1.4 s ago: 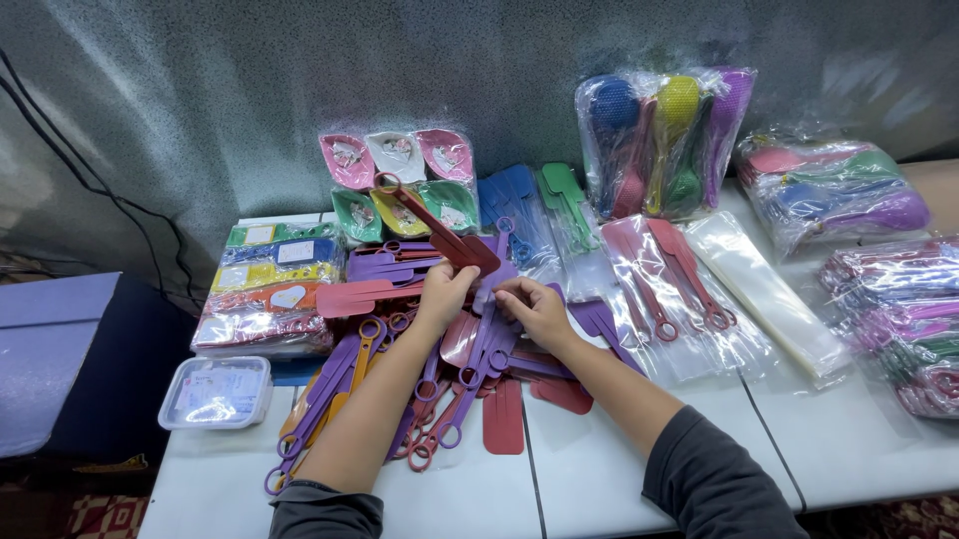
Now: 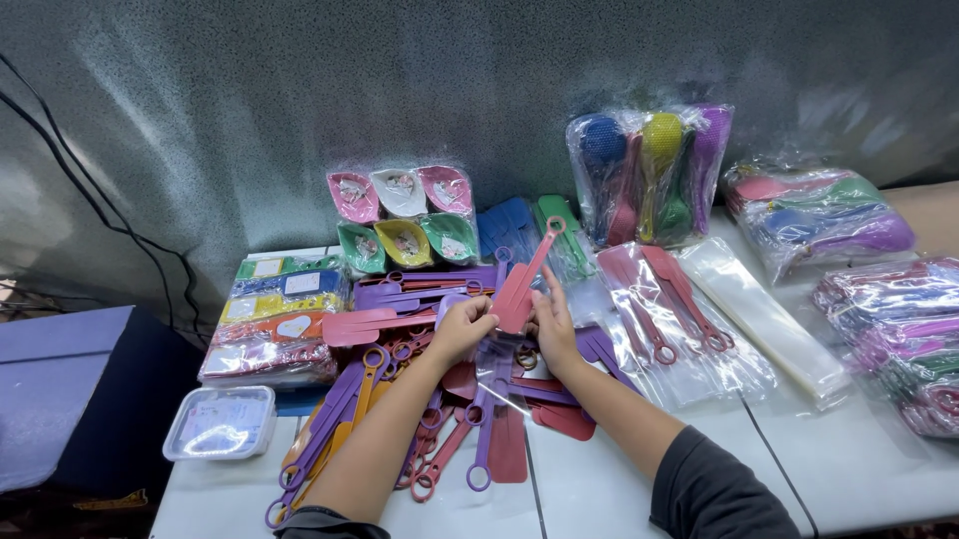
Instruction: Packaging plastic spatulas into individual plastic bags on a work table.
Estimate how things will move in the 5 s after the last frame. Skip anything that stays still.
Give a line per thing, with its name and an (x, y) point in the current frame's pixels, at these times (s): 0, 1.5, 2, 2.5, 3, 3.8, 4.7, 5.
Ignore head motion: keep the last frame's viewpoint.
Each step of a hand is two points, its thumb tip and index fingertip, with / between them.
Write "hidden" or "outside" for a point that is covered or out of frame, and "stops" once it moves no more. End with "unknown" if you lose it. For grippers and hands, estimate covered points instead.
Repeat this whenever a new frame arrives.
red plastic spatula: (527, 279) (533, 292) (513, 264) (522, 290) (523, 288) (522, 304) (517, 314) (516, 336)
left hand: (499, 320)/(498, 325) (505, 315)/(507, 322) (496, 298)/(501, 298) (505, 316)/(494, 330) (509, 319)/(499, 333) (509, 324)/(498, 336) (509, 317)/(499, 335) (512, 329)/(503, 342)
right hand: (538, 293)/(545, 269) (531, 297)/(526, 308) (513, 307)/(509, 303) (531, 297)/(545, 267) (529, 298)/(532, 271) (533, 296)/(540, 270) (533, 292)/(534, 268) (534, 296)/(548, 271)

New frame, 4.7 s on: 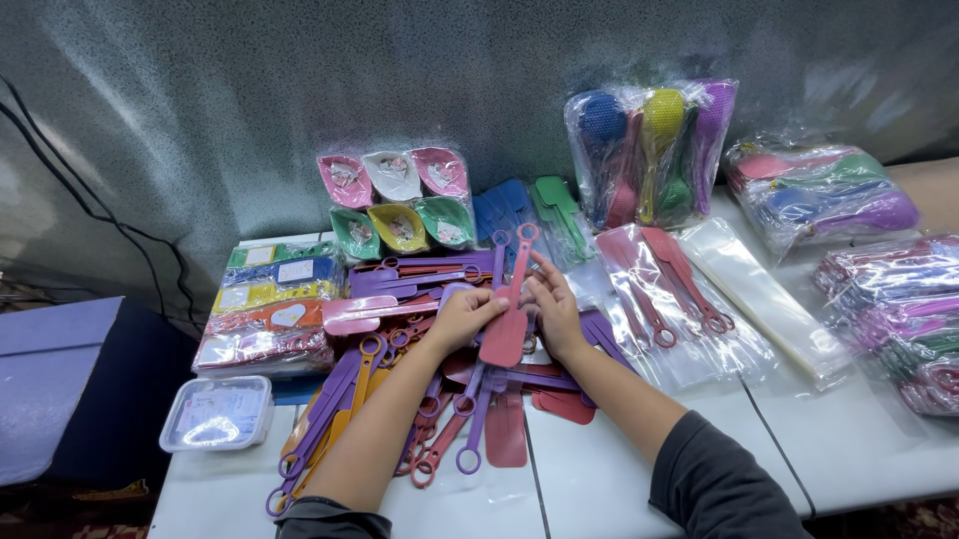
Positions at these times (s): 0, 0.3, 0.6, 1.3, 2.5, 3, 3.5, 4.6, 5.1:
red plastic spatula: (514, 299) (514, 321) (515, 357) (506, 250) (527, 270) (528, 268) (544, 270) (576, 271) (614, 248)
clear plastic bag: (502, 374) (501, 369) (515, 377) (517, 250) (536, 270) (537, 270) (543, 269) (568, 275) (609, 250)
left hand: (506, 302)/(496, 321) (509, 314)/(500, 328) (515, 309)/(512, 325) (447, 269)/(436, 260) (466, 269)/(453, 265) (466, 270)/(453, 266) (468, 270)/(467, 265) (488, 281)/(499, 286) (458, 267)/(480, 286)
right hand: (530, 277)/(532, 252) (531, 280)/(546, 254) (528, 281)/(520, 268) (531, 283)/(528, 269) (538, 272)/(525, 286) (539, 272)/(523, 288) (535, 275)/(522, 292) (529, 279)/(524, 285) (551, 259)/(543, 252)

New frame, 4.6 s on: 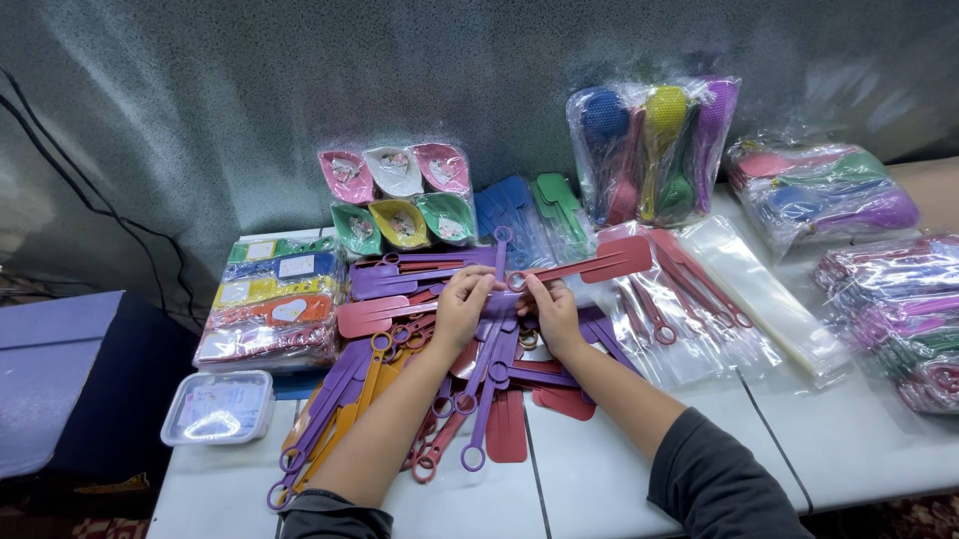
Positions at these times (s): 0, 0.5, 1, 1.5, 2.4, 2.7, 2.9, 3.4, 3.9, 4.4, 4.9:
red plastic spatula: (581, 266) (619, 244) (617, 232) (625, 270) stops
clear plastic bag: (569, 271) (611, 247) (605, 245) (631, 296) stops
red plastic spatula: (394, 313) (394, 313) (394, 313) (393, 315) (370, 262) (428, 268) (432, 268) (431, 282) (465, 285) (455, 281) (453, 282)
clear plastic bag: hidden hidden hidden (765, 307) (765, 307) (765, 307) (764, 306) (656, 213) (560, 273) (541, 278) (543, 272)
left hand: (490, 277)/(502, 282) (460, 262)/(482, 282) (464, 258)/(471, 245) (419, 318)/(416, 307) (389, 249)/(389, 250) (441, 258)/(441, 252) (445, 261)/(448, 249) (439, 264)/(449, 250) (498, 292)/(492, 258) (490, 276)/(487, 274) (484, 265)/(479, 270)
right hand: (531, 275)/(526, 281) (554, 256)/(546, 248) (602, 282)/(616, 295) (675, 258)/(675, 255) (708, 271)/(722, 271) (711, 269)/(720, 272) (717, 264)/(721, 270) (663, 217)/(653, 207) (577, 269)/(555, 253) (574, 277)/(553, 265) (546, 293)/(542, 276)

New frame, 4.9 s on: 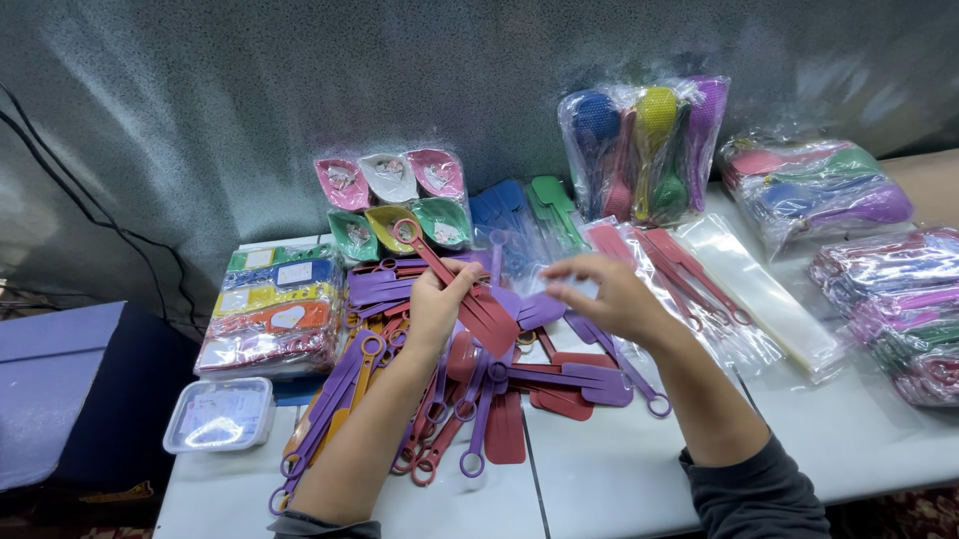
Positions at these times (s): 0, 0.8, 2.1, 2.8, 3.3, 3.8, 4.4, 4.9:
red plastic spatula: (454, 284) (473, 289) (447, 271) (467, 273) (477, 285) (471, 291) (476, 288) (480, 292)
clear plastic bag: (542, 273) (597, 228) (579, 275) (591, 295) (589, 293) (585, 298) stops
left hand: (484, 267)/(479, 272) (457, 262)/(482, 255) (435, 260)/(440, 247) (487, 320)/(476, 306) unknown
right hand: (547, 293)/(542, 276) (531, 272)/(525, 271) (525, 279)/(523, 277) (524, 283)/(523, 283) (526, 282)/(525, 280) (524, 285)/(523, 283) (533, 277)/(530, 276) (536, 273)/(533, 274)

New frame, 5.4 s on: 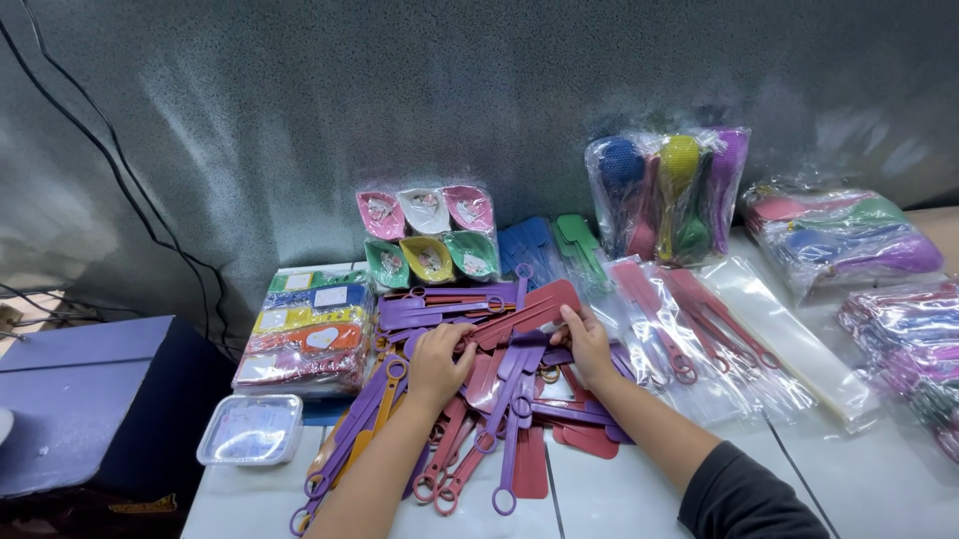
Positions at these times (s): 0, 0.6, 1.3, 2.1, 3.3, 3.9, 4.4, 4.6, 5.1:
left hand: (475, 344)/(476, 328) (473, 344)/(477, 327) (471, 347)/(475, 326) (470, 349)/(470, 323) (463, 335)/(460, 313) (461, 336)/(460, 313) (467, 338)/(470, 318) stops
right hand: (564, 307)/(560, 309) (555, 312)/(553, 321) (557, 317)/(552, 323) (561, 312)/(555, 324) (554, 317)/(549, 329) (559, 315)/(556, 324) (557, 315)/(554, 338) (561, 315)/(558, 334) (561, 315)/(561, 330)

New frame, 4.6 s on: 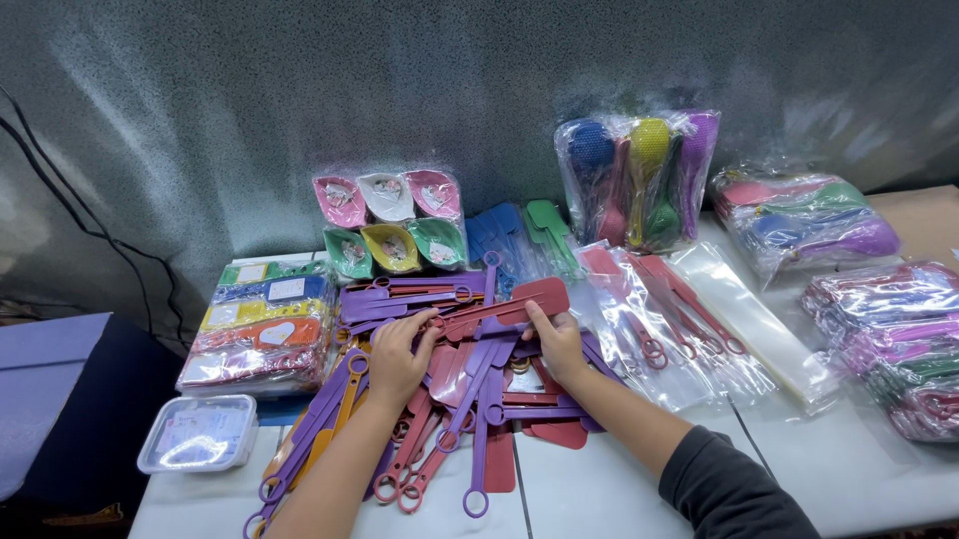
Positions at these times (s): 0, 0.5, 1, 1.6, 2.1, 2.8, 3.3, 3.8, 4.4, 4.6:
red plastic spatula: (499, 310) (500, 316) (511, 315) (511, 308) (494, 315) (504, 310) (516, 311) (529, 309) (535, 320) (534, 318)
clear plastic bag: (583, 311) (577, 313) (556, 311) (537, 314) (515, 315) (512, 309) (512, 312) (519, 315) (526, 326) (525, 324)
left hand: (439, 332)/(438, 310) (444, 335)/(438, 309) (457, 345)/(448, 321) (460, 348)/(449, 325) (436, 328)/(428, 305) (433, 326)/(431, 311) (444, 334)/(436, 319) (456, 347)/(434, 314) stops
right hand: (529, 301)/(527, 321) (529, 302)/(529, 317) (503, 329)/(510, 343) (516, 319)/(510, 347) (530, 311)/(519, 324) (537, 308)/(528, 324) (536, 307)/(526, 320) (520, 317)/(516, 321) (503, 333)/(507, 353) (505, 332)/(507, 354)

